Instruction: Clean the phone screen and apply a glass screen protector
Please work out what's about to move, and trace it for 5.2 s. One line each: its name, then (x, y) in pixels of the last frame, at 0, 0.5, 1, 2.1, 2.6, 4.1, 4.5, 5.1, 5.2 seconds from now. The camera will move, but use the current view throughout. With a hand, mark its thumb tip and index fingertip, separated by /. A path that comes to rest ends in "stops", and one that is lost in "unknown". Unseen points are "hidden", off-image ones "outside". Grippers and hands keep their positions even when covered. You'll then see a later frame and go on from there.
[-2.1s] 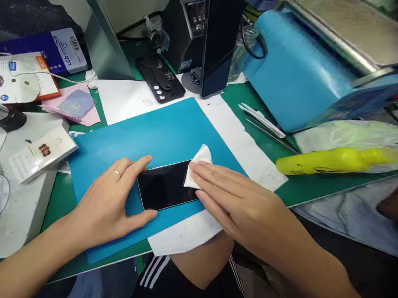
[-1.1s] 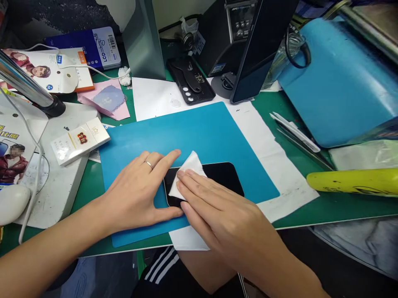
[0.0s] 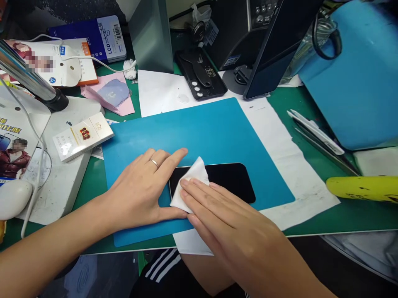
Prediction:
white cleaning cloth: (190, 184) (195, 186) (253, 188) (234, 162) (189, 170) (245, 186) (238, 169) (184, 165) (181, 166)
left hand: (194, 217)/(189, 154) (191, 224)/(195, 151) (189, 217)/(195, 150) (189, 200)/(190, 153) (195, 206)/(163, 176) unknown
right hand: (193, 212)/(179, 194) (176, 241)/(182, 192) (248, 231)/(238, 198) (220, 214)/(221, 173) (188, 228)/(179, 181) (256, 226)/(239, 195) (244, 203)/(231, 172) (175, 212)/(170, 179) (170, 215)/(167, 179)

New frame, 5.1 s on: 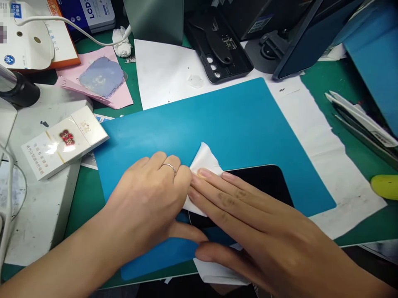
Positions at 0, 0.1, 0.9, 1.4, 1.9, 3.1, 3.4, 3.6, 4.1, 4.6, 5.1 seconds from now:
white cleaning cloth: (202, 174) (199, 175) (220, 213) (229, 210) (281, 202) (281, 178) (295, 197) (292, 183) (292, 207) (224, 188) (204, 189)
left hand: (206, 234)/(173, 198) (209, 237)/(172, 196) outside/(181, 187) (215, 224)/(181, 170) (226, 224)/(188, 174) (222, 224)/(188, 174) (219, 221)/(187, 173) (226, 274)/(189, 173) (227, 255)/(183, 175) (244, 270)/(175, 186) (209, 193)/(180, 185)
right hand: (196, 237)/(186, 193) (189, 242)/(182, 195) (214, 261)/(201, 230) (241, 235)/(214, 223) (285, 233)/(264, 211) (280, 208)/(263, 185) (298, 242)/(275, 206) (278, 217)/(274, 184) (275, 251)/(283, 223) (212, 239)/(209, 196) (205, 233)/(187, 207)

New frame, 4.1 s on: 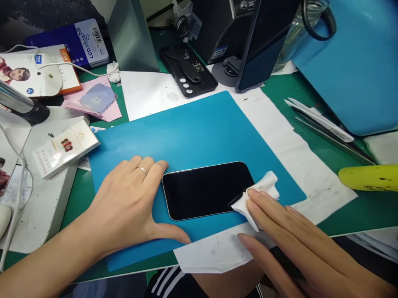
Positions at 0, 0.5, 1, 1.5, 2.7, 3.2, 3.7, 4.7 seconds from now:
white cleaning cloth: (256, 198) (195, 182) (179, 184) (245, 201) (178, 251) (242, 191) (234, 267) (213, 182)
left hand: (198, 242)/(165, 174) (201, 244)/(157, 184) (170, 180)/(159, 181) (162, 181)/(157, 186) outside/(210, 197) (213, 271)/(178, 182) (218, 290)/(174, 192) (193, 216)/(175, 175)
right hand: (250, 243)/(244, 211) (185, 226)/(184, 190) (180, 223)/(164, 199) (267, 247)/(235, 214) (182, 261)/(166, 221) (240, 230)/(226, 195) (285, 260)/(240, 252) (194, 235)/(203, 166)

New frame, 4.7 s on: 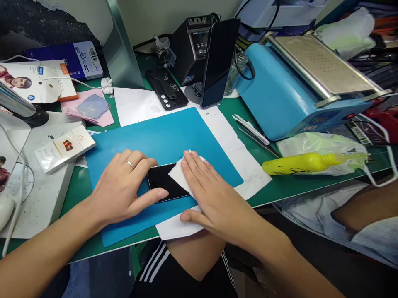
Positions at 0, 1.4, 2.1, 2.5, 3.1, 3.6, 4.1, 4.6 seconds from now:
white cleaning cloth: (185, 174) (190, 168) (190, 184) (207, 179) (166, 144) (173, 140) stops
left hand: (168, 191)/(157, 168) (150, 176)/(151, 157) (142, 167)/(149, 157) (148, 177)/(155, 157) (141, 193)/(149, 161) (163, 205)/(156, 184) (158, 203)/(156, 175) (159, 203)/(155, 177)
right hand: (172, 214)/(178, 162) (179, 195)/(188, 142) (178, 204)/(178, 168) (210, 191)/(206, 163) (164, 138)/(160, 137) (163, 175)/(155, 182) (163, 168)/(162, 180) (161, 170)/(157, 177)

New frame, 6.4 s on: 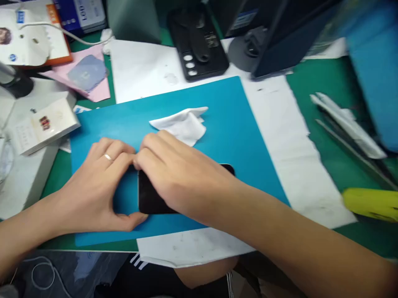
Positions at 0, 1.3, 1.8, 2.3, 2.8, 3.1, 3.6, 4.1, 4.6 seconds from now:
white cleaning cloth: (182, 125) (199, 86) (214, 70) (237, 49) (169, 180) (150, 199) (149, 185) (146, 179) (159, 196)
black-rimmed glass screen protector: (187, 189) (187, 189) (189, 157) (178, 134) stops
left hand: (142, 208)/(141, 173) (136, 205)/(148, 166) (124, 156)/(132, 161) (133, 166)/(133, 164) (157, 220)/(149, 152) (147, 205)/(150, 172) (125, 191)/(148, 182) (120, 182)/(146, 181) (136, 238)/(160, 209)
right hand: (149, 161)/(147, 173) (221, 80)/(215, 91) (233, 66)/(223, 79) (246, 59)/(245, 64) (166, 173)/(178, 186) (145, 199)/(176, 213) (149, 190)/(181, 194) (171, 160)/(162, 174) (180, 155)/(177, 176)

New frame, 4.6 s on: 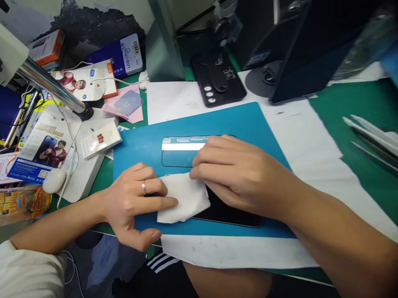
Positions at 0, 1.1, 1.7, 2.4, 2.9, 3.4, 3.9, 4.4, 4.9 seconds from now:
white cleaning cloth: (183, 197) (254, 201) (246, 210) (268, 205) (252, 213) (250, 219) (253, 213) (253, 203) (251, 204)
left hand: (164, 225)/(183, 206) (258, 282)/(270, 204) (248, 286)/(260, 213) outside/(273, 206) (280, 282)/(263, 207) outside/(265, 219) (291, 293)/(264, 210) (267, 253)/(258, 199) (234, 240)/(260, 200)
right hand: (201, 165)/(199, 182) (280, 80)/(239, 110) (275, 90)/(231, 110) (267, 94)/(232, 113) (262, 96)/(227, 115) (258, 100)/(227, 113) (245, 104)/(220, 108) (241, 104)/(220, 107) (239, 103)/(219, 104)

